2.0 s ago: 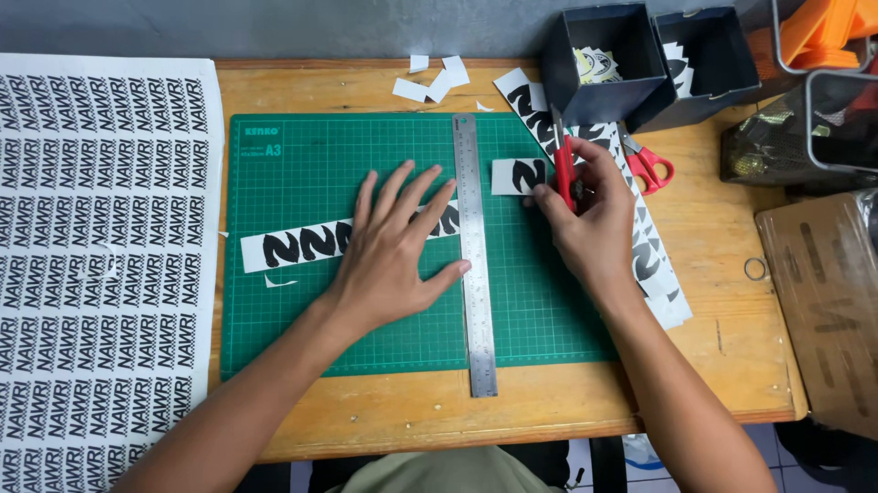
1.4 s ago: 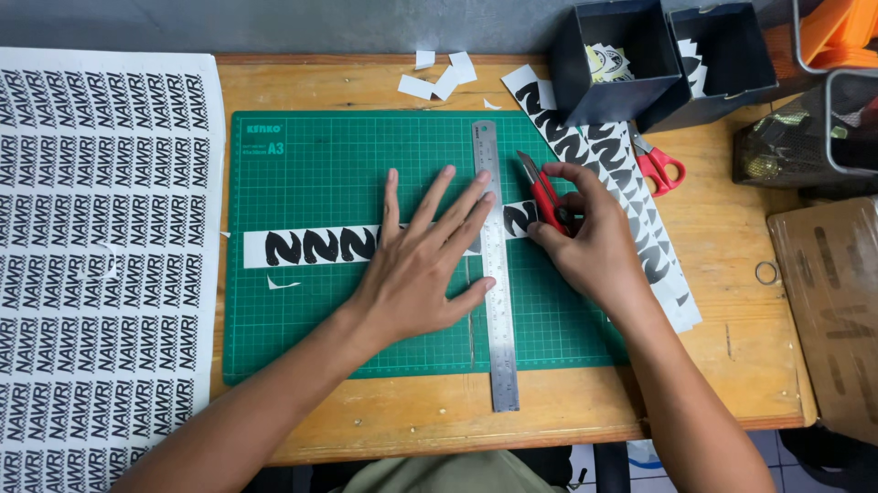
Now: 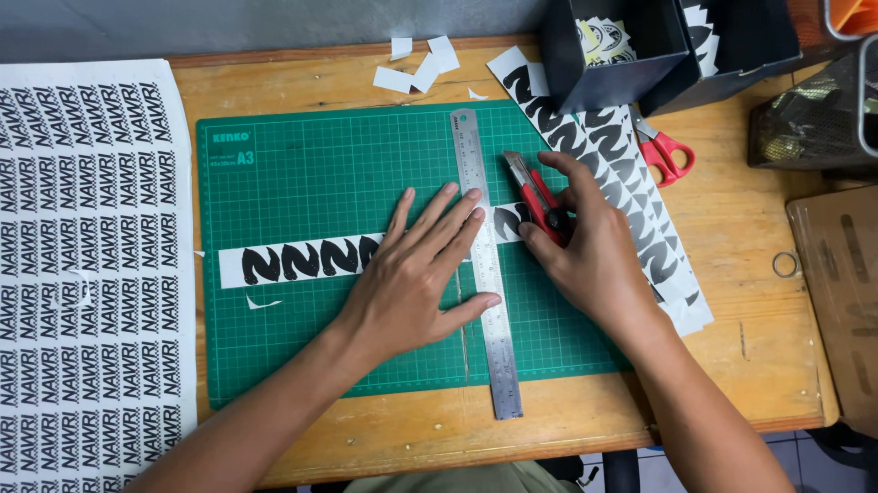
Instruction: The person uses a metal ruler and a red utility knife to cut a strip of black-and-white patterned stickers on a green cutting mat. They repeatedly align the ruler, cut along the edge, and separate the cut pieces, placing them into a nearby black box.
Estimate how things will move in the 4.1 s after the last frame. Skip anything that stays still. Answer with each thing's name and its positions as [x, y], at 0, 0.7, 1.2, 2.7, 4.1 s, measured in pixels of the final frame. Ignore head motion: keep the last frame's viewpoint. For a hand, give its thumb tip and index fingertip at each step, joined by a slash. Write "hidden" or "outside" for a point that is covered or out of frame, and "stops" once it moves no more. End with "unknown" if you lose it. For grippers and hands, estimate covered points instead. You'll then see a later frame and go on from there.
red utility knife: [535, 197] [538, 196] [549, 187] [542, 188] [516, 248]
left hand: [500, 298]/[487, 217] [501, 299]/[485, 222] [498, 301]/[485, 223] [503, 322]/[485, 225] [503, 320]/[484, 230]
right hand: [529, 231]/[545, 155] [527, 230]/[552, 149] [527, 217]/[562, 140] [523, 216]/[557, 138] [521, 269]/[523, 205]

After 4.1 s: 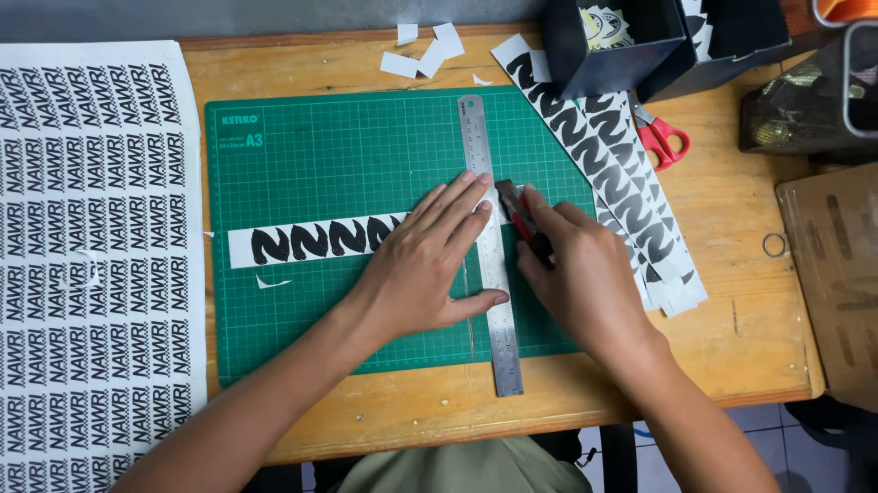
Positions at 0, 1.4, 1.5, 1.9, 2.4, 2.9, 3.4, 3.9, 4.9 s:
red utility knife: [524, 222] [565, 165] [555, 150] [555, 158] stops
cut N sticker piece: [513, 201] [513, 201] [513, 201] [516, 204] [525, 210] [493, 215] [476, 235] [485, 224] [601, 109]
white paper offcut: hidden hidden hidden hidden [497, 195] [513, 178] [550, 166] [510, 89] [454, 39]
left hand: [509, 297]/[491, 209] [502, 285]/[479, 221] [502, 284]/[478, 222] [498, 282]/[489, 213] [498, 281]/[489, 211] [473, 224]/[472, 216] [473, 228]/[464, 243] [474, 224]/[476, 223] [578, 137]/[585, 100]
right hand: [525, 248]/[527, 187] [567, 194]/[574, 139] [560, 180]/[563, 124] [518, 231]/[507, 171] [532, 210]/[523, 167] [508, 217]/[511, 204] [545, 160]/[544, 161] [553, 152]/[600, 73] [596, 137]/[605, 114]

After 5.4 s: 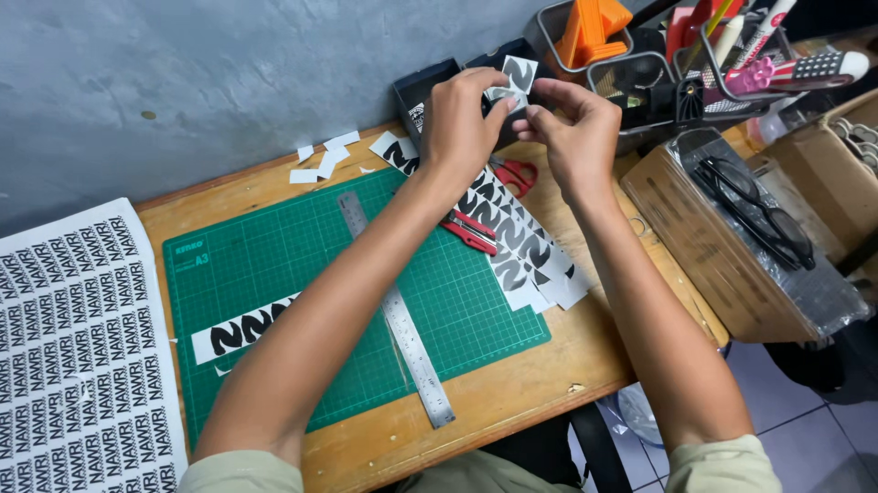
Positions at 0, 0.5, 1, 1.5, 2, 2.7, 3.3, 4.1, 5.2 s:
metal ruler: [394, 310] [394, 310] [394, 310] [394, 310] [388, 319] [380, 318] stops
red utility knife: [465, 229] [465, 229] [465, 229] [465, 229] [440, 221] [394, 257] [391, 264] stops
black-and-white sticker strip: [285, 315] [285, 315] [293, 318] [303, 320] stops
cut N sticker piece: [517, 77] [490, 112] hidden hidden hidden hidden hidden hidden hidden
left hand: [512, 99]/[509, 82] [430, 201]/[432, 195] [342, 298]/[345, 287] [353, 291]/[344, 269] [372, 315]/[354, 278] [361, 314]/[354, 279] [376, 326]/[352, 280] stops
right hand: [528, 103]/[532, 86] [432, 220]/[429, 208] [424, 243]/[421, 235] [377, 298]/[374, 271] [446, 246]/[449, 220] [385, 282]/[393, 246] stops

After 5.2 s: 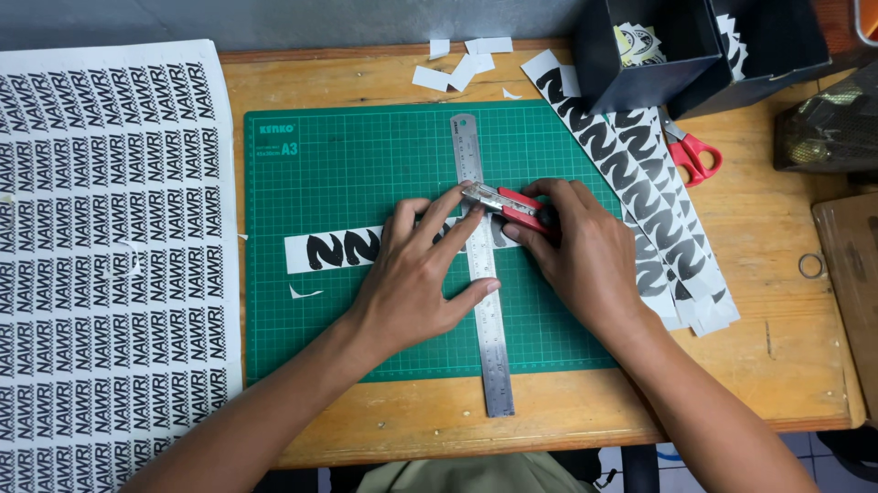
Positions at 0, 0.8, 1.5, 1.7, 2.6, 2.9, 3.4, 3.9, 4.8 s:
metal ruler: [481, 264] [482, 265] [481, 265] [479, 260] [481, 265] [480, 264] [480, 265] [479, 264] [510, 265]
red utility knife: [512, 207] [519, 236] [488, 246] [490, 252] [515, 262] [512, 258] [517, 256] [546, 215] [566, 207]
black-and-white sticker strip: [403, 242] [399, 242] [401, 241] [401, 240] [401, 242] [401, 241] [401, 241] [404, 241] [435, 246]
left hand: [495, 282]/[480, 214] [495, 285]/[476, 220] [472, 284]/[474, 239] [470, 278]/[476, 238] [486, 285]/[477, 233] [479, 285]/[472, 240] [481, 286]/[475, 229] [464, 272]/[453, 199] [512, 284]/[503, 210]
right hand: [510, 231]/[529, 190] [528, 283]/[525, 212] [507, 307]/[499, 225] [506, 331]/[502, 243] [525, 311]/[524, 230] [520, 309]/[520, 234] [523, 305]/[523, 232] [541, 259]/[561, 191] [541, 240]/[583, 183]

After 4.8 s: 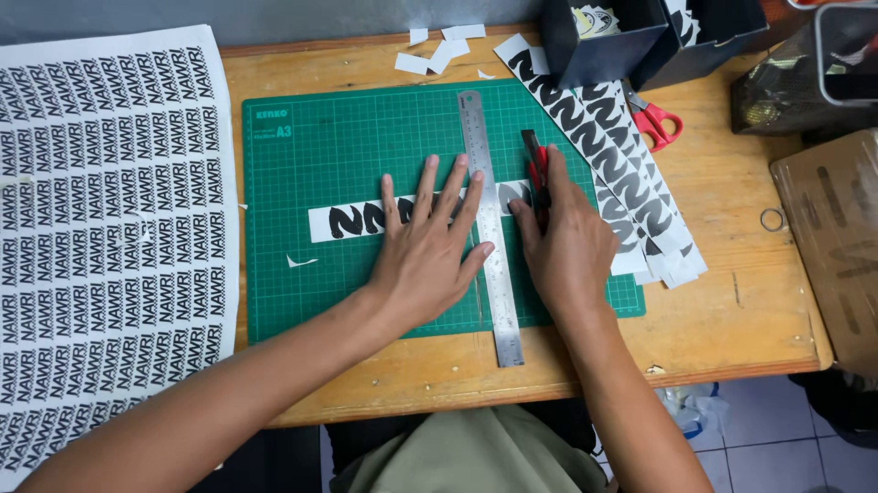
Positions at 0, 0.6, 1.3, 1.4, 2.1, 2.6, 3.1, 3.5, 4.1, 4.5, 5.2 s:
metal ruler: [490, 229] [503, 243] [497, 236] stops
red utility knife: [538, 173] [534, 172] [535, 172] [535, 172] [534, 171] [535, 172] [535, 172] [536, 171] [534, 172] [516, 212] [511, 221]
left hand: [491, 245]/[481, 177] [509, 260]/[493, 193] [512, 268]/[494, 189] [508, 274]/[492, 196] [505, 262]/[495, 190] [506, 264]/[494, 193] [509, 266]/[494, 194] [510, 266]/[493, 194] [511, 266]/[494, 194] [506, 266]/[493, 193] [503, 268]/[493, 194]
right hand: [517, 205]/[554, 151] [517, 206]/[550, 151] [518, 207]/[552, 151] [518, 207]/[550, 150] [517, 208]/[551, 151] [517, 207]/[553, 150] [517, 208]/[553, 150] [518, 208]/[554, 150] [517, 208]/[553, 150] [516, 251]/[533, 190] [514, 268]/[518, 202]

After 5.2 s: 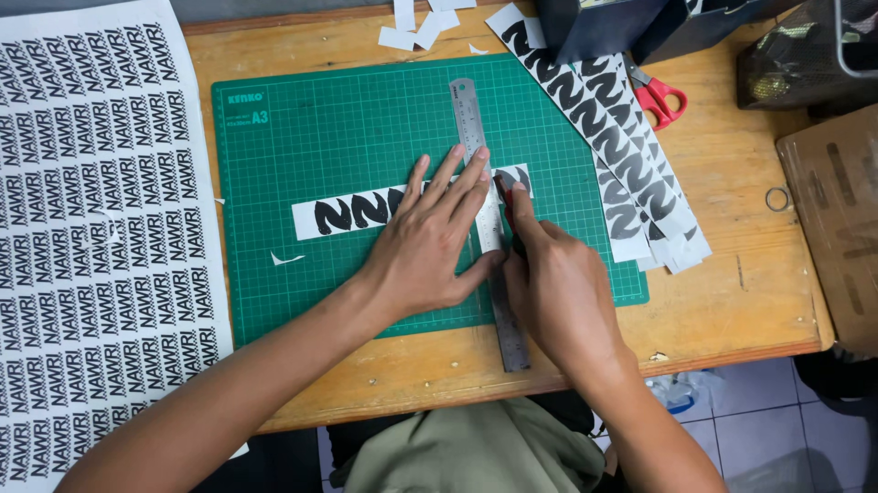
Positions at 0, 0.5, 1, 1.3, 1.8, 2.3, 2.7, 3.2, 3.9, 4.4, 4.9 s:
red utility knife: [509, 208] [508, 235] [517, 214] [508, 204] [505, 204] [503, 221] [532, 231] [569, 149] stops
black-and-white sticker strip: [410, 203] [411, 202] [409, 203] [410, 202] [410, 202] [410, 202] [390, 207] stops
cut N sticker piece: hidden hidden hidden hidden hidden [513, 181] [521, 200] [524, 198] [523, 199] [518, 200] [533, 205]
left hand: [502, 259]/[490, 180] [497, 257]/[487, 180] [501, 256]/[489, 179] [497, 258]/[488, 178] [495, 260]/[486, 181] [494, 257]/[486, 181] [503, 255]/[490, 178] [506, 231]/[512, 172] [506, 230]/[523, 176] [505, 229]/[516, 180] [509, 219]/[517, 191]
right hand: [513, 258]/[516, 188] [523, 289]/[517, 213] [531, 265]/[528, 195] [518, 251]/[520, 180] [514, 256]/[519, 183] [517, 275]/[515, 198] [537, 274]/[541, 202] [523, 213]/[542, 152] [531, 219]/[536, 139] [534, 221]/[533, 134] [548, 216]/[558, 148]

